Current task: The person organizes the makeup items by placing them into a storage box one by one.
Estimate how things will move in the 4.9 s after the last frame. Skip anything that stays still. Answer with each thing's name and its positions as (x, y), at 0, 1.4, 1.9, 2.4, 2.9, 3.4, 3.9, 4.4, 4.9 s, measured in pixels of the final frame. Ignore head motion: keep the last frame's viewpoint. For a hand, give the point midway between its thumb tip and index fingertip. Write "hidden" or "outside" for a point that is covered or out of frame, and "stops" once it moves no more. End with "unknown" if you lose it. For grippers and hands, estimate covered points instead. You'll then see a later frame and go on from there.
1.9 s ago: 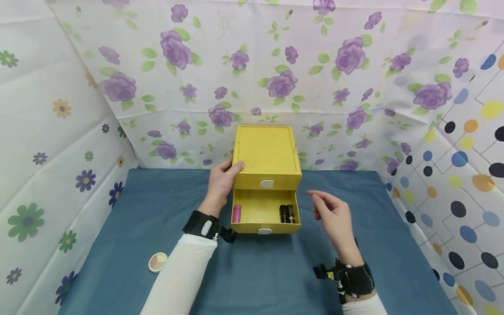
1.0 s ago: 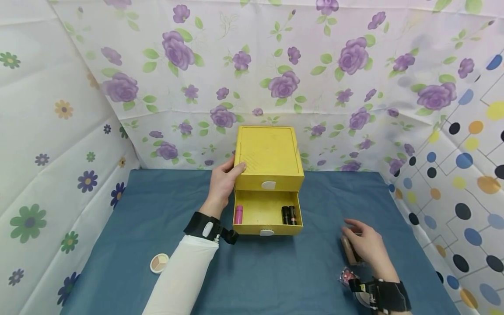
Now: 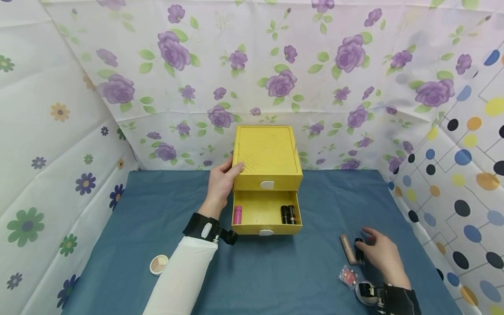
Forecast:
black lipstick tube with clear end: (359, 251) (365, 252) (366, 253) (366, 255) (367, 250) (358, 244) (342, 237) (325, 225) (307, 220)
right hand: (355, 234) (360, 241) (362, 241) (360, 242) (361, 237) (349, 231) (333, 221) (317, 210) (300, 207)

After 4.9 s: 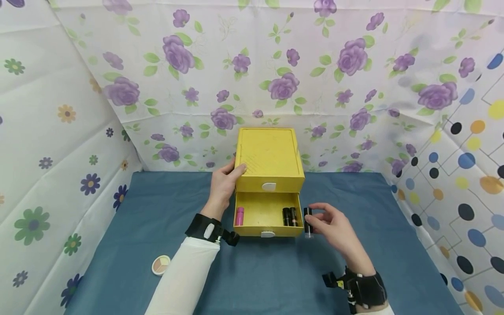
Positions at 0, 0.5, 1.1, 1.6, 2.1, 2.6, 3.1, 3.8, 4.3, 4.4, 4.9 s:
black lipstick tube with clear end: (309, 222) (299, 218) (284, 213) (270, 213) (263, 209) (253, 212) (247, 213) stops
right hand: (302, 209) (294, 205) (280, 202) (266, 201) (259, 198) (249, 202) (241, 203) (241, 208) (241, 208) (241, 207) (243, 204)

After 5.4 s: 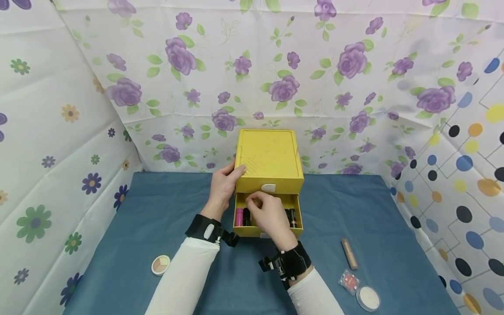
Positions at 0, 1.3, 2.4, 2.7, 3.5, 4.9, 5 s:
beige makeup tube: (350, 254) (350, 254) (350, 254) (342, 244) (343, 243) (303, 224) (300, 224)
right hand: (244, 199) (300, 210) (335, 241) (335, 241) (335, 240) (303, 211) (300, 209)

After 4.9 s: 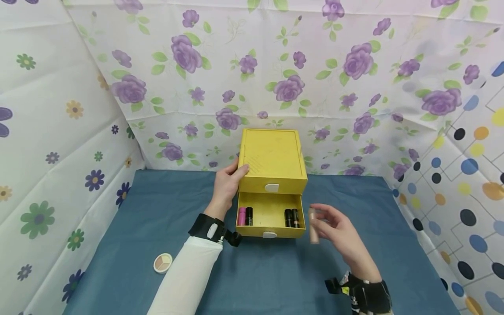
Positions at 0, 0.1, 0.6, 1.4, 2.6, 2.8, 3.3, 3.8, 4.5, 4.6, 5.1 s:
beige makeup tube: (313, 226) (311, 225) (291, 220) (279, 216) (268, 209) (266, 209) (260, 214) stops
right hand: (306, 211) (304, 210) (285, 206) (275, 203) (264, 197) (263, 197) (256, 203) (252, 208) (252, 206) (252, 204) (255, 198)

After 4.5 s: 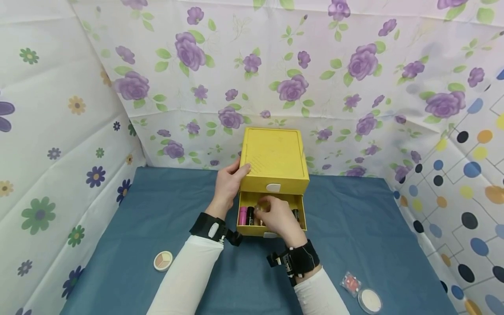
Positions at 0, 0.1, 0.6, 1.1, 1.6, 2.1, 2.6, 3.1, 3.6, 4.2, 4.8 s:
yellow drawer with white handle: (272, 218) (272, 218) (272, 218) (272, 218) (272, 218) (272, 218) (271, 216) (271, 209) (271, 203) (272, 199) (272, 199)
right hand: (254, 205) (254, 204) (256, 198) (288, 206) (294, 234) (271, 237) (267, 231) (268, 220) (268, 207) (267, 202) (267, 200)

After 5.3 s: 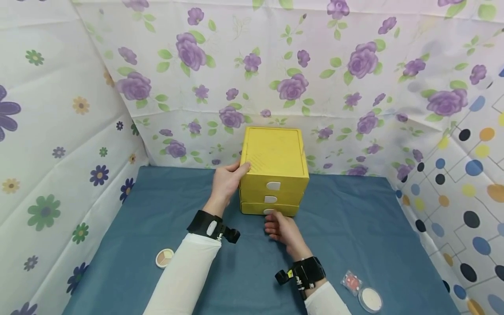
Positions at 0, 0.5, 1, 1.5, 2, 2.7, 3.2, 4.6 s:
yellow drawer with white handle: (269, 210) (270, 210) (270, 211) (270, 217) (270, 222) stops
right hand: (267, 212) (266, 210) (266, 212) (265, 224) (266, 234) (265, 239) (269, 240) (335, 267)

